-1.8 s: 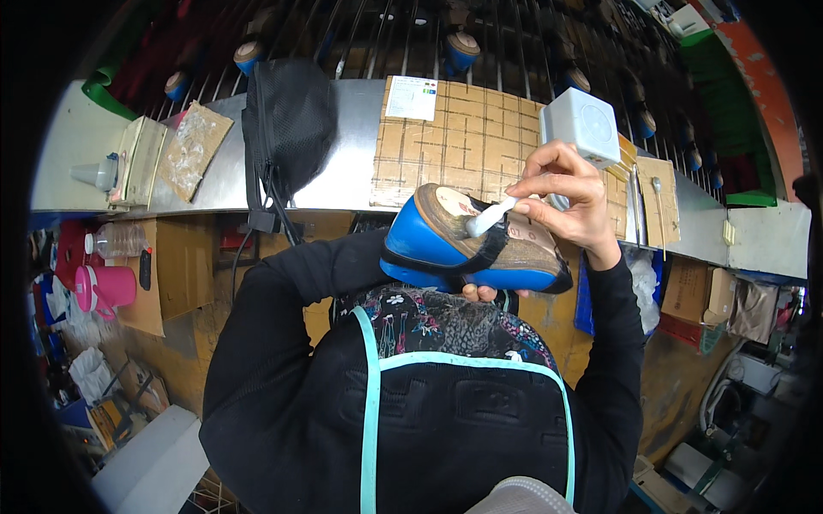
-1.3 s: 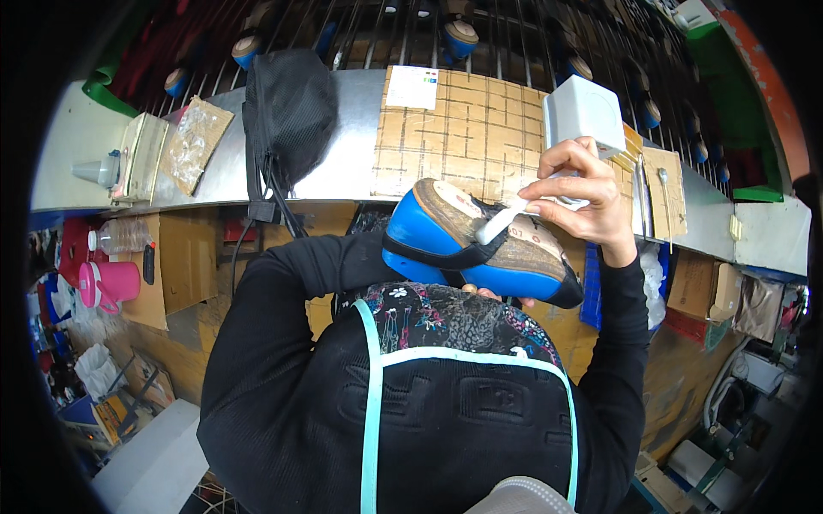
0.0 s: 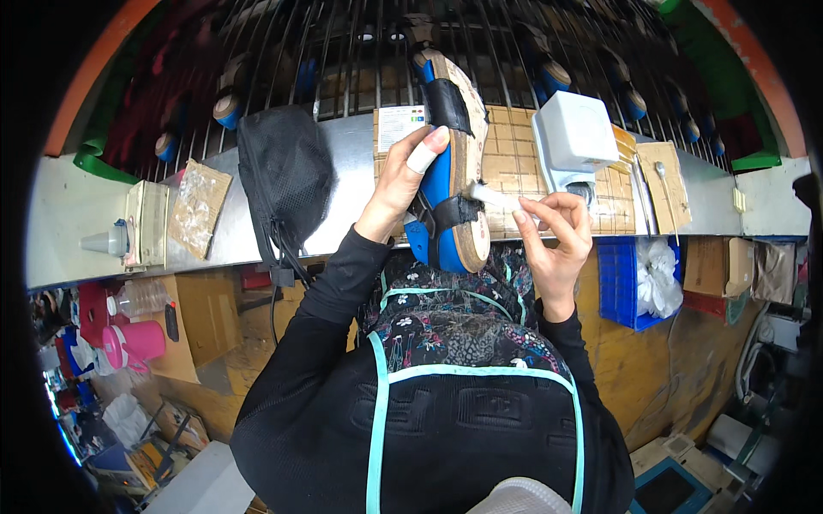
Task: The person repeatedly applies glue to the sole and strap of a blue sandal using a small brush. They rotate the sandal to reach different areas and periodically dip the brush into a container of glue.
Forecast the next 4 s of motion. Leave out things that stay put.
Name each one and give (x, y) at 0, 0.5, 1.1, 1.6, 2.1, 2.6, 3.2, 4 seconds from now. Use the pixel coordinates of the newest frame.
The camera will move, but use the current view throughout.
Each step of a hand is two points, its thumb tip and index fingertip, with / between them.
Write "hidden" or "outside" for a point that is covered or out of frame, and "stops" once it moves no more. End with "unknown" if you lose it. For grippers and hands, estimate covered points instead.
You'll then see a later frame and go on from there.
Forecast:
blue sandal with black straps: (450, 164) (463, 151) (352, 88) (333, 68) (304, 72) stops
blue sandal with black straps: (420, 36) (420, 36) (420, 36) (420, 36) (407, 50) (425, 60) (455, 143) (427, 189)
small white glue brush: (504, 202) (505, 114) (507, 164) (507, 165) (442, 49) (479, 35) (603, 211) (586, 207)
left hand: (435, 131)/(452, 136) (410, 135)/(458, 141) (327, 93)/(371, 83) (309, 76)/(321, 73) (354, 89)/(348, 92) (383, 70)/(398, 74) (446, 199)/(447, 79) (340, 122)/(392, 90)
right hand: (516, 219)/(524, 204) (528, 133)/(532, 120) (510, 172)/(513, 164) (511, 180)/(513, 172) (421, 64)/(449, 70) (445, 45)/(471, 51) (609, 227)/(610, 231) (596, 217)/(598, 220)

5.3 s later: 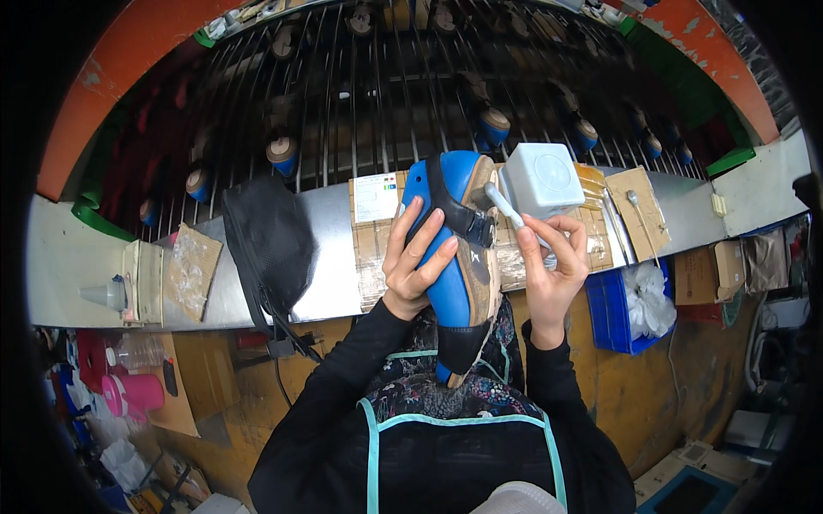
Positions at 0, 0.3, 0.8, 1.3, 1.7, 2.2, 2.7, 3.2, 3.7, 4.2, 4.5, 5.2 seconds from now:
blue sandal with black straps: (460, 263) (458, 263) (466, 270) (468, 268) (468, 269) (471, 271) (473, 260) (459, 242) (455, 230) (434, 220) (426, 221) (430, 194)
small white glue brush: (508, 209) (514, 208) (523, 219) (522, 238) (531, 223) (524, 250) (521, 233) (512, 256) (507, 278) (493, 277) (489, 252) (504, 272)
left hand: (464, 256)/(456, 241) (462, 256)/(454, 241) (469, 259)/(463, 243) (474, 255)/(471, 234) (471, 251)/(472, 237) (473, 248)/(480, 235) (469, 237)/(474, 223) (455, 216)/(451, 200) (448, 201)/(438, 183) (430, 195)/(418, 169) (427, 197)/(415, 171) (422, 174)/(411, 135)
right hand: (519, 231)/(527, 214) (527, 228)/(540, 209) (537, 237)/(545, 219) (544, 253)/(551, 235) (548, 244)/(558, 225) (550, 259)/(555, 240) (546, 248)/(553, 229) (529, 267)/(535, 249) (527, 283)/(536, 267) (506, 292)/(507, 277) (503, 268)/(509, 252) (511, 280)/(514, 266)

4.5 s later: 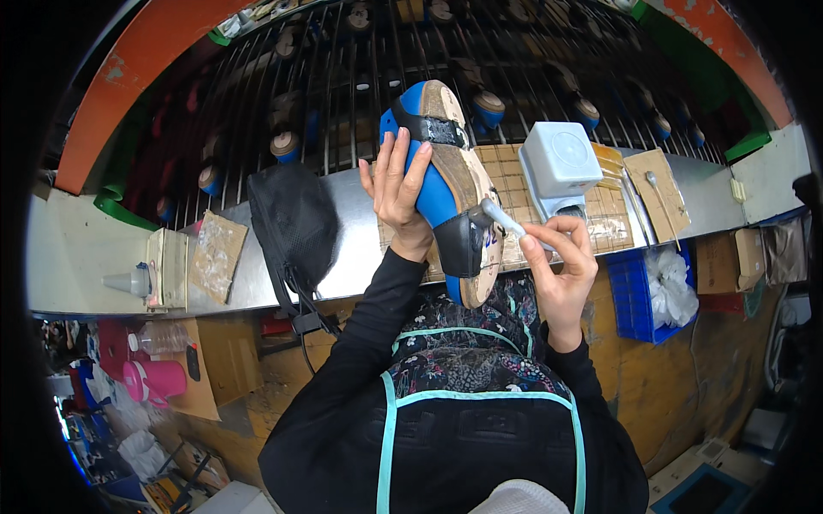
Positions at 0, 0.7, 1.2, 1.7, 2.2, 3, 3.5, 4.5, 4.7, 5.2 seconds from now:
blue sandal with black straps: (446, 190) (451, 166) (460, 165) (485, 180) (493, 189) (487, 245) (413, 238) (473, 239) (462, 241) (456, 238)
small white glue brush: (509, 224) (524, 242) (533, 212) (535, 209) (531, 185) (541, 230) (579, 229) (509, 220) (494, 207) (483, 186)
left hand: (448, 172)/(435, 147) (442, 151)/(430, 114) (443, 152)/(438, 114) (473, 180)/(465, 139) (494, 255)/(494, 205) (475, 312)/(506, 261) (401, 201)/(462, 192) (444, 224)/(473, 221) (439, 228)/(462, 229) (432, 225)/(457, 227)
right hand: (523, 239)/(528, 223) (531, 251)/(533, 237) (543, 230)/(551, 215) (538, 220)/(545, 201) (539, 195)/(540, 177) (550, 238)/(552, 224) (595, 240)/(596, 240) (524, 231)/(529, 215) (512, 220)/(517, 205) (505, 196)/(508, 179)

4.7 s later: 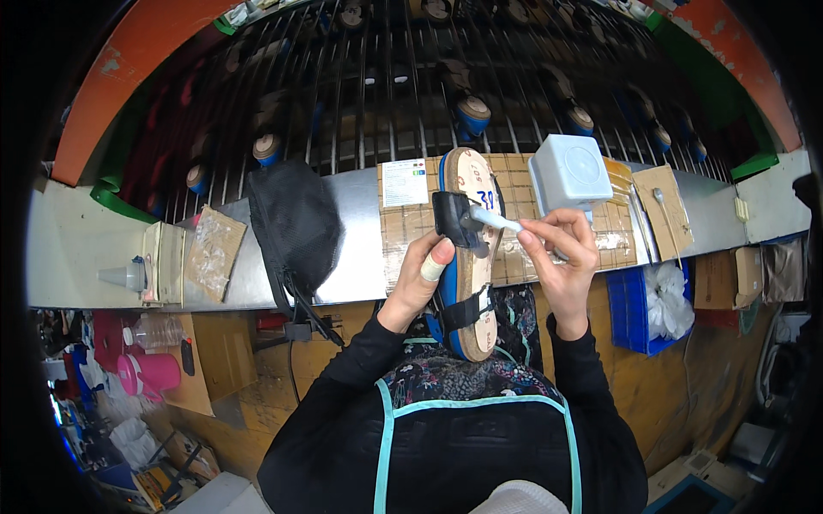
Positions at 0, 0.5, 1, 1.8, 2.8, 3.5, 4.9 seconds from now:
blue sandal with black straps: (467, 254) (461, 252) (470, 239) (461, 238) (471, 220) (450, 218) (485, 308)
small white glue brush: (502, 222) (493, 201) (529, 193) (497, 214) (525, 237) (505, 257) (501, 287)
left hand: (445, 242)/(467, 240) (438, 240)/(462, 238) (432, 194)/(479, 198) (429, 203)/(462, 197) (445, 177)/(475, 179) (428, 188)/(443, 184) (488, 276)/(525, 323)
right hand: (519, 237)/(525, 223) (514, 213)/(519, 195) (542, 211)/(549, 197) (520, 229)/(527, 214) (537, 245)/(543, 228) (524, 271)/(530, 255) (518, 280)/(514, 261)

